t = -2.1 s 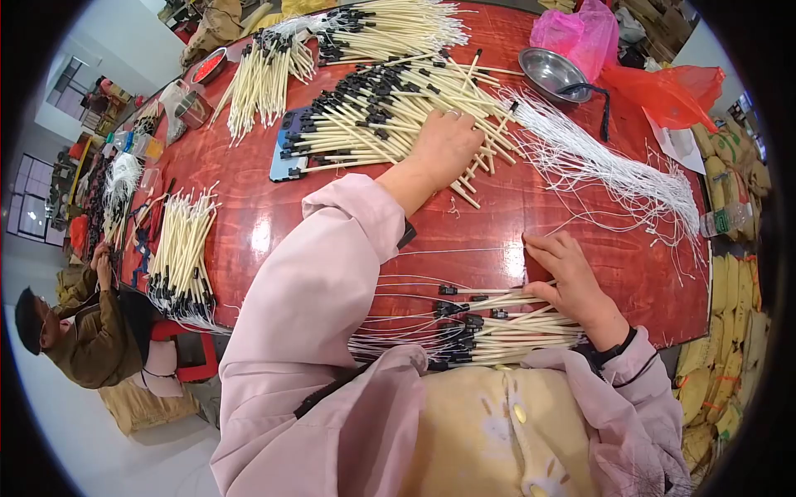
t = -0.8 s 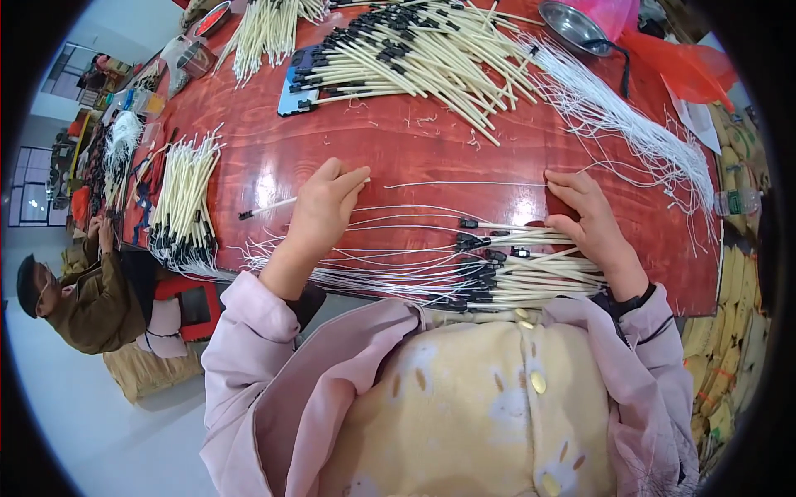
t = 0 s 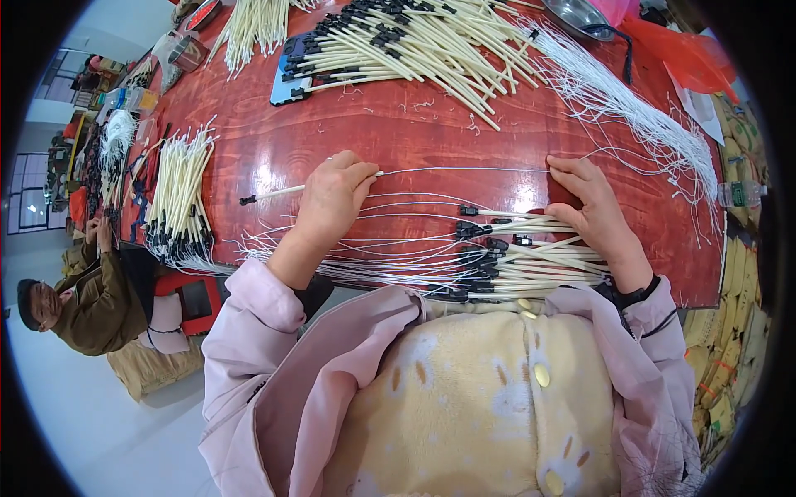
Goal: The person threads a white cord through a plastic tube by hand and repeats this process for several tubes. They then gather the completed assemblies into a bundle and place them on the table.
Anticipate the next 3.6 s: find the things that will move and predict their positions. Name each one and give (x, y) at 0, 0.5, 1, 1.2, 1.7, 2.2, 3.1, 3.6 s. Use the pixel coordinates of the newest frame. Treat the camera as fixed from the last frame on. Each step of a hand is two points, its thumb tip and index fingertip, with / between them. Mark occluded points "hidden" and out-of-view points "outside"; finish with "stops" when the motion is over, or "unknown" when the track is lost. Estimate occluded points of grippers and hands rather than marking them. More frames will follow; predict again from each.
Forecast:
cream plastic tube with black tip: (310, 186) (445, 154) (451, 153) (446, 159) (516, 217) (529, 211) stops
white cord: (512, 169) (545, 162) (581, 154) (593, 160) (387, 199) (444, 205) hidden hidden
white cord: hidden hidden hidden hidden hidden hidden (630, 183) (517, 167)
left hand: (371, 178)/(376, 167) (505, 177)/(504, 172) (380, 165)/(366, 156) (369, 160)/(359, 162) (223, 263)/(216, 259) (505, 153)/(502, 135) (525, 143)/(521, 139) (384, 172)/(371, 164)
right hand: (554, 212)/(555, 169) (518, 214)/(519, 160) (513, 170)/(508, 144) (509, 159)/(513, 155) (595, 267)/(601, 250) (585, 177)/(596, 144) (578, 213)/(591, 170) (573, 213)/(581, 162)

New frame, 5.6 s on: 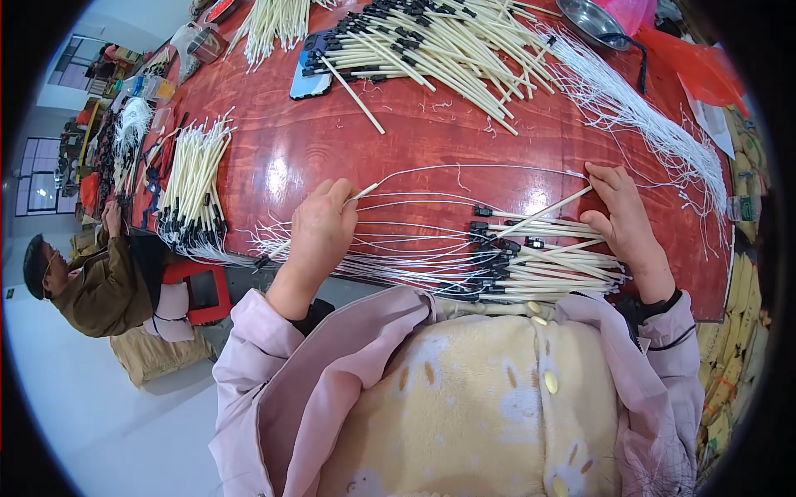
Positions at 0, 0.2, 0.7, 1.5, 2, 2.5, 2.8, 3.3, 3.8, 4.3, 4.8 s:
cream plastic tube with black tip: (316, 224) (317, 220) (319, 206) (323, 209) (326, 201) (332, 188) (333, 189) (331, 187) (337, 187) stops
white cord: (498, 165) (496, 162) (495, 154) (494, 152) (493, 150) (495, 144) (496, 145) (496, 147) stops
left hand: (352, 200)/(353, 196) (356, 195)/(353, 192) (357, 182)/(353, 177) (358, 182)/(353, 177) (359, 171)/(353, 166) (363, 162)/(361, 152) (367, 158)/(381, 131) (367, 157)/(382, 131) (372, 159)/(390, 131) (374, 152)/(391, 133) (377, 155)/(403, 133)

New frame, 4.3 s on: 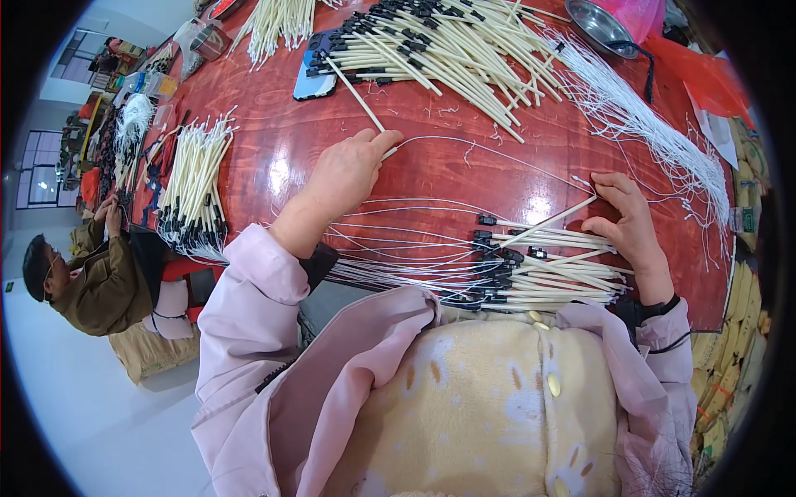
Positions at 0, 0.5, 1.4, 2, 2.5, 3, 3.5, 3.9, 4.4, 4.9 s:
cream plastic tube with black tip: (340, 188) (341, 185) (389, 173) (519, 172) (525, 173) (512, 171) (437, 178) (431, 178) (458, 174) (459, 176)
white cord: (501, 154) (501, 159) (539, 179) (584, 196) (590, 197) (570, 188) (548, 180) (531, 177) (545, 173) (540, 176)
left hand: (378, 156)/(396, 137) (382, 159)/(408, 137) (436, 172)/(444, 159) (543, 178)/(551, 163) (466, 157)/(468, 140) (577, 198)/(580, 182) (505, 178)/(504, 166) (476, 174)/(475, 164) (507, 181)/(512, 168) (509, 177)/(513, 169)
right hand: (590, 228)/(598, 185) (590, 227)/(598, 187) (580, 228)/(595, 185) (581, 237)/(596, 181) (579, 225)/(586, 172) (588, 216)/(607, 160) (563, 233)/(572, 173) (546, 249)/(551, 176) (553, 235)/(567, 157) (542, 245)/(550, 168)

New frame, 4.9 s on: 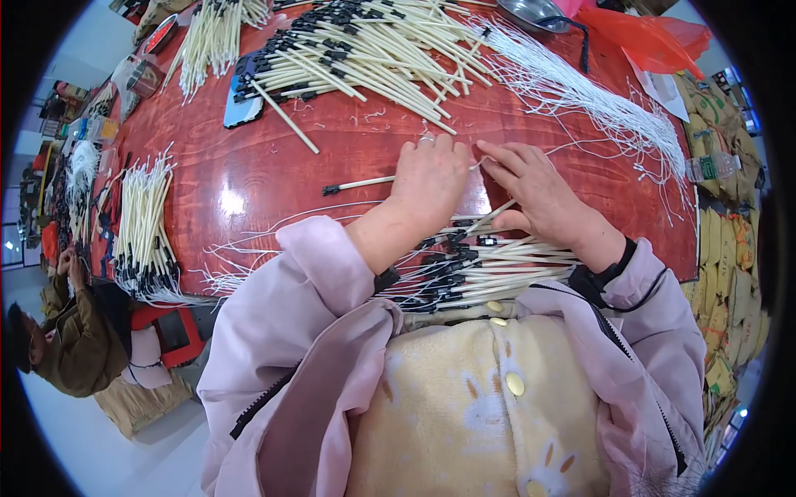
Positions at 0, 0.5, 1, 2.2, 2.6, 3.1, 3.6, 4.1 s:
cream plastic tube with black tip: (396, 179) (399, 178) (396, 180) (375, 186) (402, 178) (399, 176) (394, 174) (396, 164)
white cord: (478, 164) (481, 154) (479, 169) (464, 169) (537, 155) (480, 161) (479, 157) (478, 152)
left hand: (446, 171)/(450, 162) (447, 173)/(451, 161) (444, 182)/(450, 161) (433, 173)/(430, 163) (462, 167)/(464, 154) (457, 168)/(456, 157) (454, 161)/(453, 150) (475, 159)/(475, 150)
right hand: (491, 232)/(488, 155) (488, 226)/(484, 154) (492, 204)/(489, 145) (484, 238)/(480, 161) (474, 237)/(478, 155) (486, 232)/(485, 162) (475, 207)/(483, 135) (492, 171)/(495, 141)

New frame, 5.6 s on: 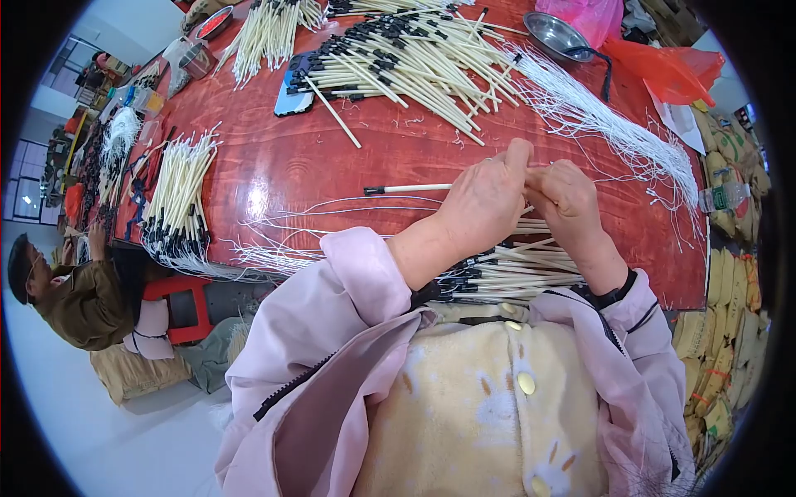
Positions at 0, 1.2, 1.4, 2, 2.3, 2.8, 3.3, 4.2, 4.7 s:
cream plastic tube with black tip: (445, 188) (447, 200) (454, 203) (515, 244) (526, 234) hidden hidden hidden hidden
white cord: hidden (526, 194) (376, 208) (334, 246) (355, 225) hidden hidden hidden hidden
white cord: hidden hidden hidden hidden hidden (574, 155) (575, 174) (537, 181) (519, 185)
left hand: (514, 187)/(522, 156) (371, 209)/(367, 202) (362, 203)/(359, 196) (193, 242)/(191, 241) (234, 201)/(222, 186) (552, 153)/(553, 147) (561, 180)/(563, 169) (440, 160)/(432, 160) (384, 171)/(379, 164)
right hand: (522, 192)/(524, 180) (522, 197)/(523, 193) (529, 203)/(532, 198) (581, 262)/(579, 242) (585, 233)/(590, 190) (566, 196)/(581, 169) (575, 207)/(579, 190) (561, 221)/(562, 184) (555, 223)/(560, 183)

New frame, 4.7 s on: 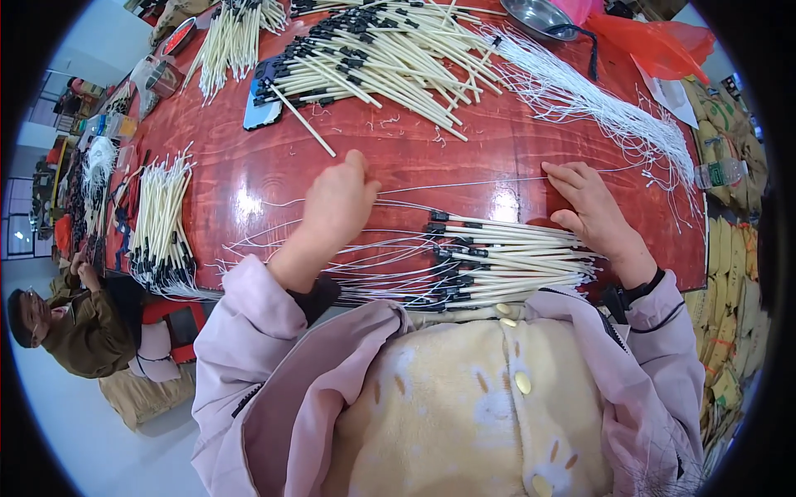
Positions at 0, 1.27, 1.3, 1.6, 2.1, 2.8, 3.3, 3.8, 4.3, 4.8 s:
cream plastic tube with black tip: (300, 118) (294, 198) (294, 198) (296, 196) (299, 194) (424, 166) (423, 169) (498, 222) (505, 230) (505, 230)
white cord: (510, 180) (503, 178) (503, 178) (504, 176) (504, 176) (562, 164) (560, 160) (339, 198) (413, 205) hidden
white cord: hidden hidden hidden hidden hidden hidden hidden hidden (592, 124) (546, 119)
left hand: (365, 177)/(359, 169) (333, 195)/(340, 180) (333, 195)/(340, 181) (333, 191)/(341, 175) (336, 189)/(345, 173) (475, 175)/(475, 167) (351, 151)/(338, 147) (171, 225)/(174, 226) (448, 155)/(442, 131) (457, 156)/(459, 151)
right hand: (550, 218)/(553, 174) (547, 216)/(554, 180) (547, 216)/(554, 180) (541, 219)/(553, 179) (542, 221)/(552, 180) (503, 219)/(504, 161) (484, 182)/(482, 160) (570, 227)/(578, 224) (569, 160)/(568, 127) (573, 171)/(571, 131)

